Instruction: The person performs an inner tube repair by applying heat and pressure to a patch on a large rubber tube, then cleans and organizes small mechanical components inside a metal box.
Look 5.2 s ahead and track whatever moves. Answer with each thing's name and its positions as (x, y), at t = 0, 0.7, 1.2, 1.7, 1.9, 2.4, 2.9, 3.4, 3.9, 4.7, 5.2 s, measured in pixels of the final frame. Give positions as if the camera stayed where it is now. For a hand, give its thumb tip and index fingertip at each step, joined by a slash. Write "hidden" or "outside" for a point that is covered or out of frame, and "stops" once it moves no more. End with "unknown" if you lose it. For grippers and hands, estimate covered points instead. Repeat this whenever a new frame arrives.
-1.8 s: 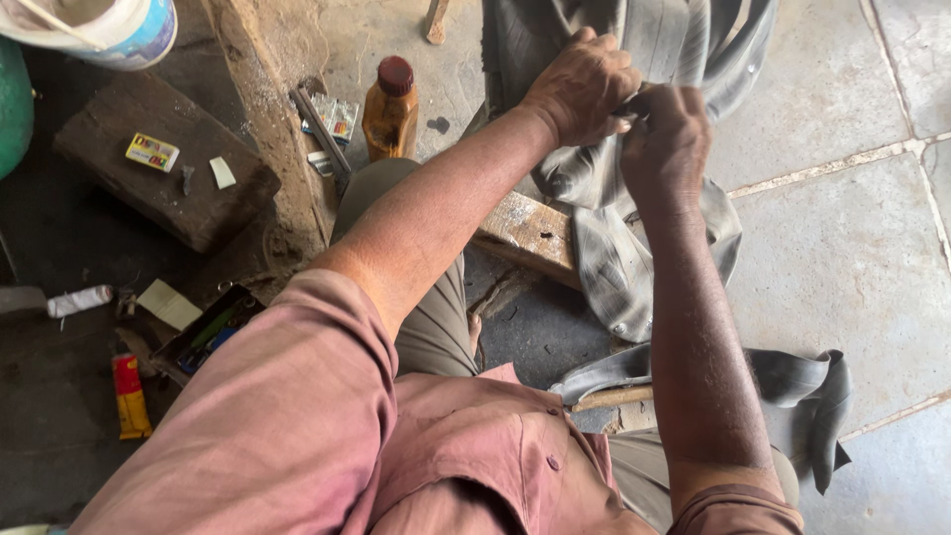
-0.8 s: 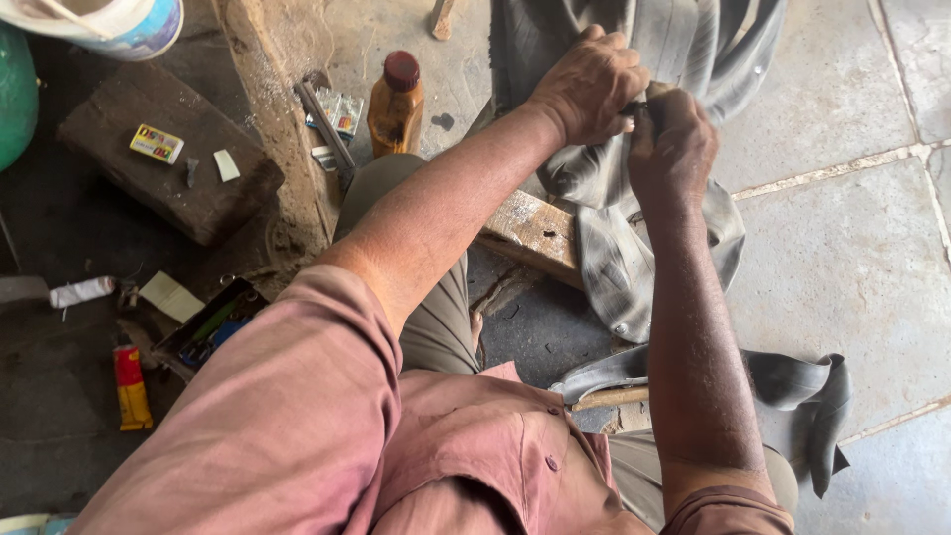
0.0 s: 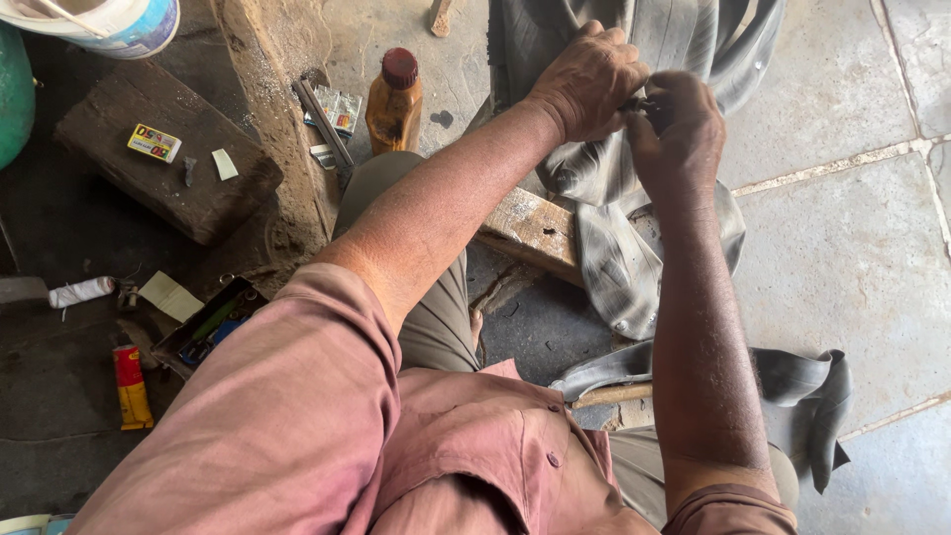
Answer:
open metal box of patches and small parts: (212, 327) (212, 327) (212, 327) (212, 327) (212, 327) (216, 320) (209, 300) (471, 303) (469, 305) (472, 297) (533, 235)
left hand: (634, 114)/(627, 88) (635, 124)/(626, 87) (629, 106)/(652, 30) (30, 285)/outside (147, 353)/(100, 358) (183, 313)/(186, 304) (187, 264)/(169, 280) (449, 290)/(433, 289) (239, 230)/(249, 249) (141, 227)/(137, 222) (208, 325)/(208, 326)
right hand: (640, 106)/(655, 98) (685, 93)/(690, 87) (605, 273)/(602, 267) (584, 253)/(584, 255) (587, 260)/(585, 262) (592, 259)/(590, 262) (583, 262)/(580, 263) (566, 273)/(547, 289) (493, 308)/(481, 296) (493, 303)/(484, 290) (573, 255)/(577, 267)

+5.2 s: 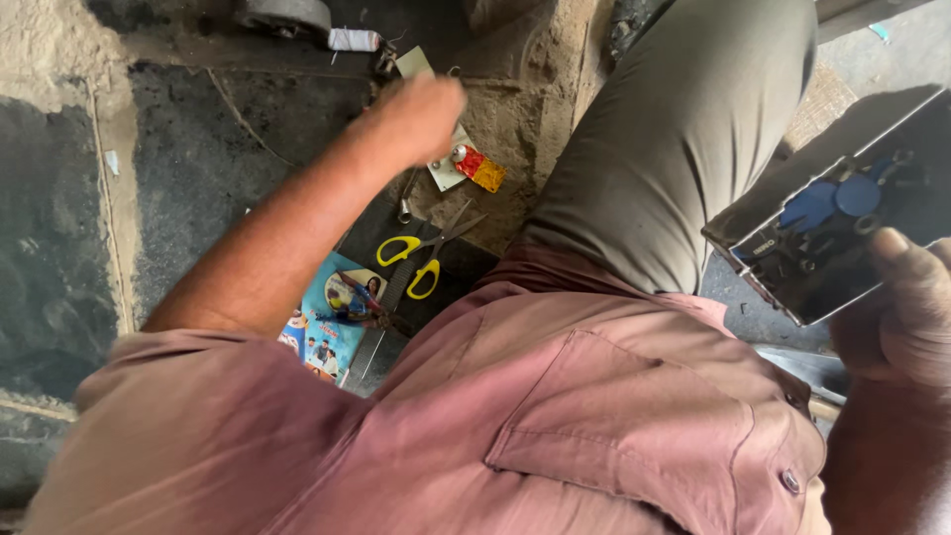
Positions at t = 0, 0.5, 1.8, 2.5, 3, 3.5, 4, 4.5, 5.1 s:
open metal box of patches and small parts: (840, 208) (784, 204) (875, 229) (908, 235) (874, 246) (844, 237) (824, 244) (826, 248) (838, 255)
small brass nut: hidden hidden hidden hidden hidden (844, 180) (787, 118) (814, 165) (840, 218)
left hand: (431, 133)/(430, 134) (421, 158)/(418, 150) (642, 96)/(644, 83) (805, 208)/(785, 168) (769, 209)/(754, 181) (844, 180)/(823, 166) (782, 103)/(771, 104) (809, 153)/(787, 144) (803, 206)/(838, 188)
right hand: (880, 258)/(864, 275) (800, 226)/(774, 222) (858, 265)/(796, 218) (842, 253)/(780, 221) (813, 255)/(759, 222) (819, 264)/(759, 233) (813, 272)/(763, 234) (815, 276)/(767, 243) (820, 280)/(768, 239)

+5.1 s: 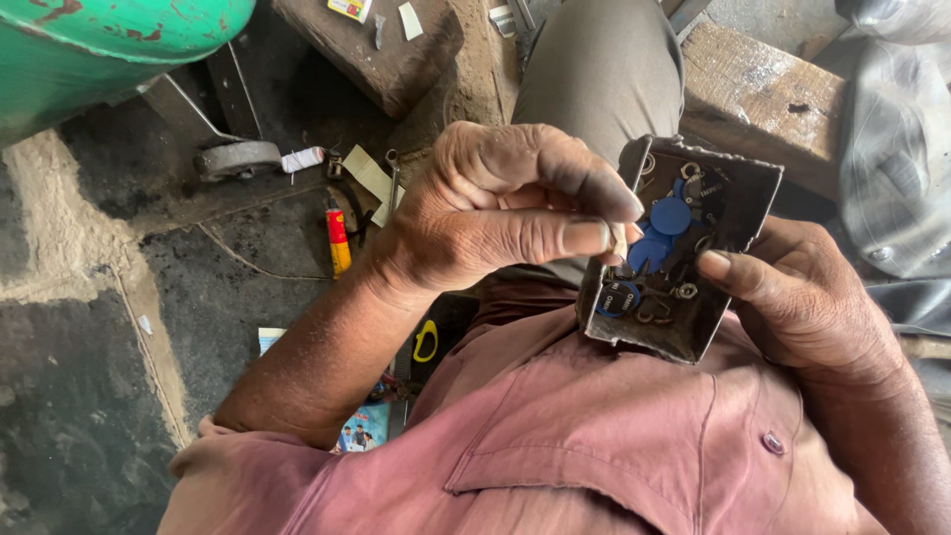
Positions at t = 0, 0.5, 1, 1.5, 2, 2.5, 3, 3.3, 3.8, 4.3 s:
open metal box of patches and small parts: (679, 248) (680, 247) (678, 245) (673, 246) (688, 256) (684, 253) (683, 250) (670, 197) (714, 198) (749, 262)
small brass nut: (618, 239) (602, 185) (616, 175) hidden hidden hidden hidden hidden hidden hidden
left hand: (587, 238)/(602, 216) (565, 180)/(579, 188) (581, 176)/(584, 184) (572, 173)/(585, 172) (659, 280)/(667, 237) (646, 152)/(663, 138) (674, 179)/(662, 146) (628, 161)/(614, 115) (634, 231)/(607, 159) (657, 316)/(680, 213)
right hand: (709, 260)/(674, 225) (713, 259)/(676, 228) (705, 257)/(677, 223) (701, 257)/(668, 224) (712, 266)/(677, 225) (725, 262)/(677, 217) (789, 235)/(748, 221) (825, 326)/(798, 305) (766, 295)/(735, 247) (902, 309)/(865, 259)

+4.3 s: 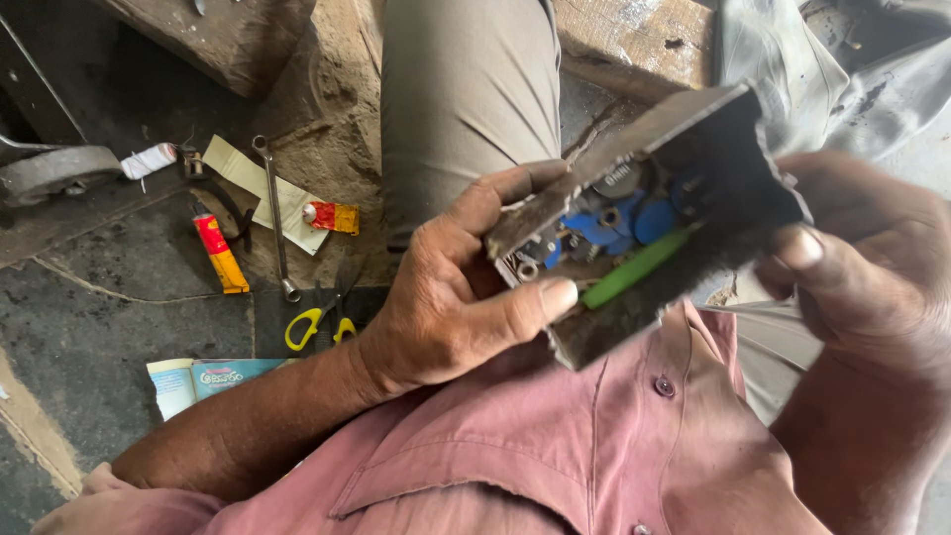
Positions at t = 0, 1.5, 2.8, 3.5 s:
left hand: (559, 295)/(574, 174) (580, 312)/(573, 182) (586, 325)/(585, 188) (582, 319)/(575, 194)
right hand: (798, 243)/(763, 192) (745, 324)/(747, 281) (649, 312)/(647, 282) (613, 295)/(666, 288)

